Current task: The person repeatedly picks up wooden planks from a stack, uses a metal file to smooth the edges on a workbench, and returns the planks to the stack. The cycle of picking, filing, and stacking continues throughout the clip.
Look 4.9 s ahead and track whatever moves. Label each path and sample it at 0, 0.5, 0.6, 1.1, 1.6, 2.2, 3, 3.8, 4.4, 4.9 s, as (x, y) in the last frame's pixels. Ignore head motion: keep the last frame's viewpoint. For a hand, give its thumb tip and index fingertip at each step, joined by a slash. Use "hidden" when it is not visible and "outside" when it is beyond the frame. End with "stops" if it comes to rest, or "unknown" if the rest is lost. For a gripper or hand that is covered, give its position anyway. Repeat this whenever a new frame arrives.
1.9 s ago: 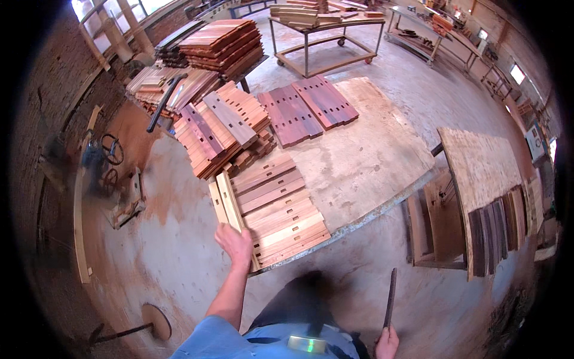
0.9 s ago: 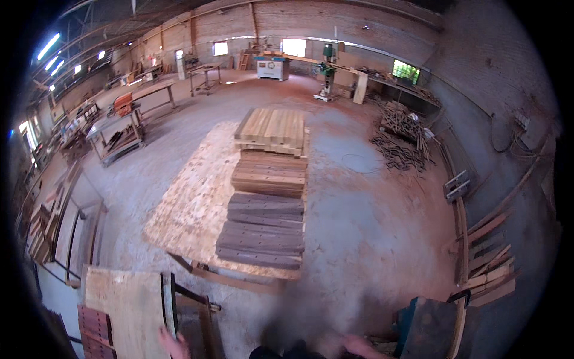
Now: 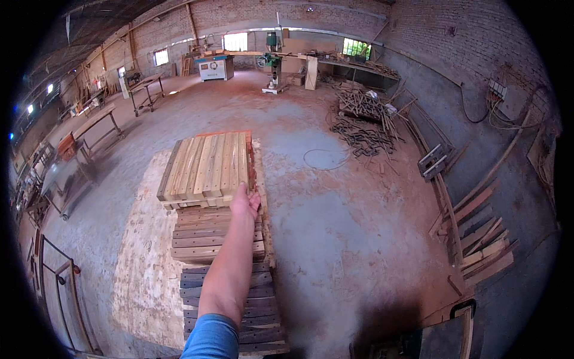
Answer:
long dark flat stick (file): hidden (355, 357) outside outside outside hidden hidden hidden hidden outside
pale slotted wooden plank: (243, 163) (279, 250) (299, 299) outside outside hidden outside outside outside (452, 349)
left hand: (242, 181)/(247, 187) (284, 306)/(288, 295) (303, 328)/(305, 314) outside outside outside outside outside outside (447, 348)/(442, 341)

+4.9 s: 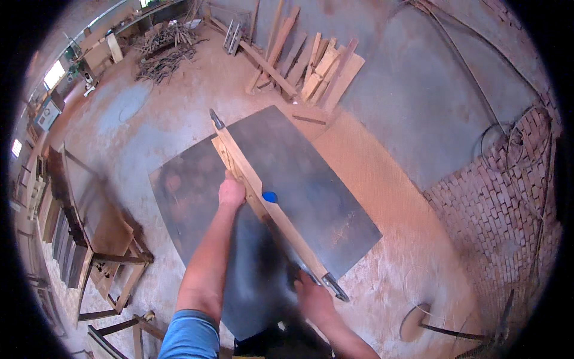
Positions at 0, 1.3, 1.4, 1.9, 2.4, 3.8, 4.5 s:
long dark flat stick (file): (283, 249) (226, 321) (222, 323) (161, 343) (143, 318) hidden (150, 217)
pale slotted wooden plank: (239, 178) outside outside outside outside hidden hidden
pale slotted wooden plank: hidden hidden hidden hidden hidden (29, 170) (24, 194)
left hand: (239, 179)/(230, 175) outside outside outside outside (44, 182)/(40, 174) (34, 223)/(33, 222)
right hand: (299, 284)/(302, 275) (254, 333)/(258, 319) (249, 335)/(253, 321) (172, 349)/(175, 337) (150, 316)/(153, 308) (148, 254)/(154, 244) (153, 245)/(164, 239)

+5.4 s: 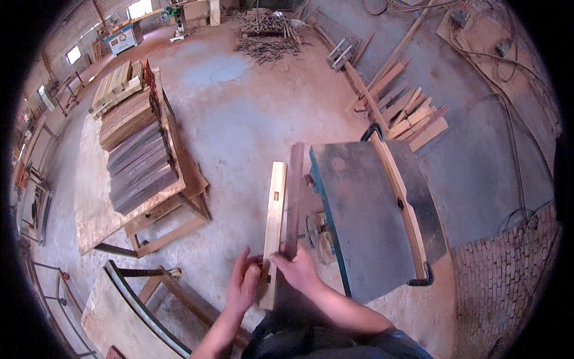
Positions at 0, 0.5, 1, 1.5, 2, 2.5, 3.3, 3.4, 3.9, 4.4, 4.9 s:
long dark flat stick (file): (294, 202) (398, 265) (424, 314) (413, 318) (413, 309) (413, 289) (404, 246) (403, 241) (390, 215) (381, 265) (338, 291)
pale slotted wooden plank: (273, 233) (367, 293) (422, 278) (417, 259) (419, 251) (412, 231) (394, 190) (393, 186) (380, 160) (358, 215) outside
left hand: (257, 268)/(259, 258) (330, 281)/(339, 282) (398, 271)/(394, 267) (396, 252)/(387, 244) (396, 248)/(388, 243) (390, 228)/(382, 224) (376, 186)/(369, 186) (375, 182)/(368, 183) (373, 170)/(360, 162) (338, 230)/(334, 220) outside
right hand: (274, 255)/(276, 250) (384, 307)/(378, 307) (421, 339)/(417, 334) (418, 341)/(415, 335) (418, 331)/(416, 325) (419, 314)/(417, 307) (409, 275)/(409, 268) (408, 271)/(408, 264) (398, 241)/(396, 238) (395, 291)/(393, 286) (365, 300)/(358, 290)

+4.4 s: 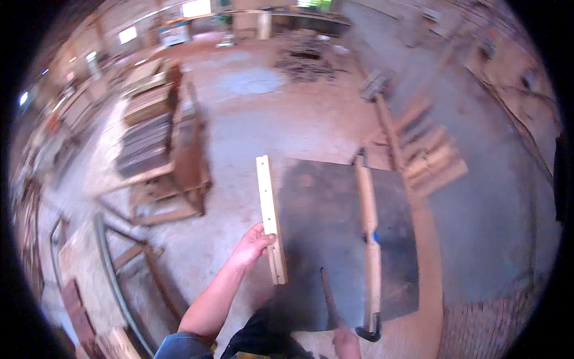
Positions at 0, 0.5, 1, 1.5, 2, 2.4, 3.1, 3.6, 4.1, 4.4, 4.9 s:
long dark flat stick (file): (329, 299) (264, 305) (177, 280) (153, 268) (175, 230) (212, 195) (228, 188) (226, 184) (240, 205) (237, 202) (241, 272)
pale slotted wooden plank: (270, 220) (126, 339) outside outside (104, 351) hidden hidden hidden hidden hidden hidden
pale slotted wooden plank: hidden hidden hidden hidden hidden (142, 62) (152, 64) (148, 65) (133, 86) (130, 95) (127, 168)
left hand: (273, 240)/(275, 229) (147, 336)/(146, 335) outside outside (120, 279)/(113, 277) (118, 168)/(116, 164) (158, 80)/(162, 84) (156, 90)/(159, 93) (147, 114)/(152, 114) (143, 132)/(153, 135) (156, 195)/(168, 204)
right hand: (334, 333)/(337, 327) (287, 326)/(288, 314) (195, 294)/(201, 288) (165, 273)/(174, 270) (192, 234)/(198, 232) (217, 204)/(224, 206) (225, 214)/(234, 215) (221, 205)/(232, 208) (245, 226)/(248, 231) (243, 222)/(250, 222) (246, 300)/(251, 296)

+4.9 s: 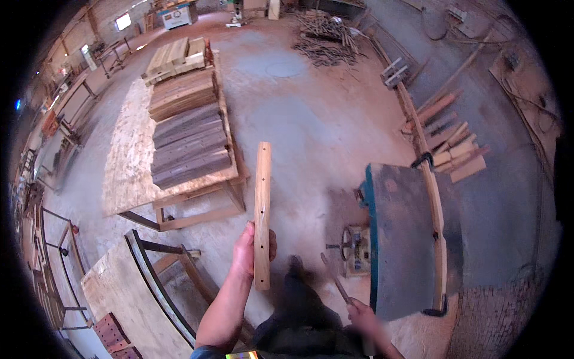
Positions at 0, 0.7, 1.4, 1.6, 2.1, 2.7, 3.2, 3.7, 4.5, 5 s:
long dark flat stick (file): (336, 280) (385, 326) (418, 347) (415, 342) (419, 334) (426, 309) (428, 277) (428, 241) (390, 286) (319, 299)
pale slotted wooden plank: (262, 215) (410, 301) (446, 290) (446, 290) (450, 282) (446, 253) (442, 224) (434, 190) (346, 320) outside
left hand: (248, 222)/(267, 230) (356, 281)/(366, 281) (421, 280)/(413, 275) (420, 279)/(413, 272) (420, 275)/(415, 269) (419, 248)/(412, 239) (419, 217)/(412, 215) (418, 195)/(409, 188) (319, 299)/(314, 291) outside
right hand: (349, 306)/(348, 300) (387, 351)/(386, 345) outside outside/(411, 358) (418, 356)/(418, 350) (425, 333)/(424, 327) (428, 305)/(428, 299) (428, 266)/(428, 261) (407, 309)/(404, 301) (349, 313)/(346, 301)

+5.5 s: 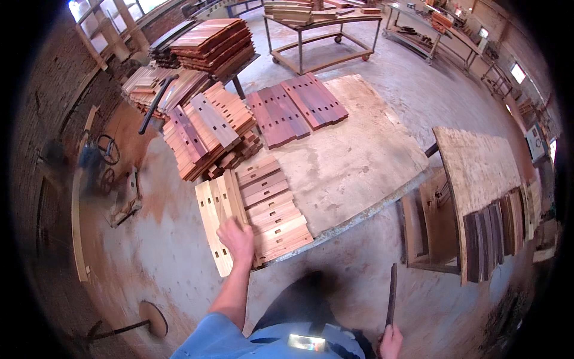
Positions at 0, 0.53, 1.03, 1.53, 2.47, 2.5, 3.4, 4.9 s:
long dark flat stick (file): (392, 296) (402, 282) (414, 307) (421, 323) (435, 320) (436, 320) (430, 333) outside
pale slotted wooden plank: hidden hidden hidden (546, 219) (543, 228) (543, 228) (525, 268) outside
left hand: (245, 227)/(233, 217) (244, 225)/(233, 217) (366, 228)/(365, 212) (515, 227)/(520, 220) (527, 233)/(529, 222) (528, 233)/(529, 222) (508, 264)/(504, 269) outside
right hand: (388, 327)/(388, 324) (404, 310)/(399, 314) (423, 323)/(421, 319) (410, 340)/(407, 338) (423, 333)/(418, 332) (423, 334)/(418, 333) (417, 348)/(413, 347) outside

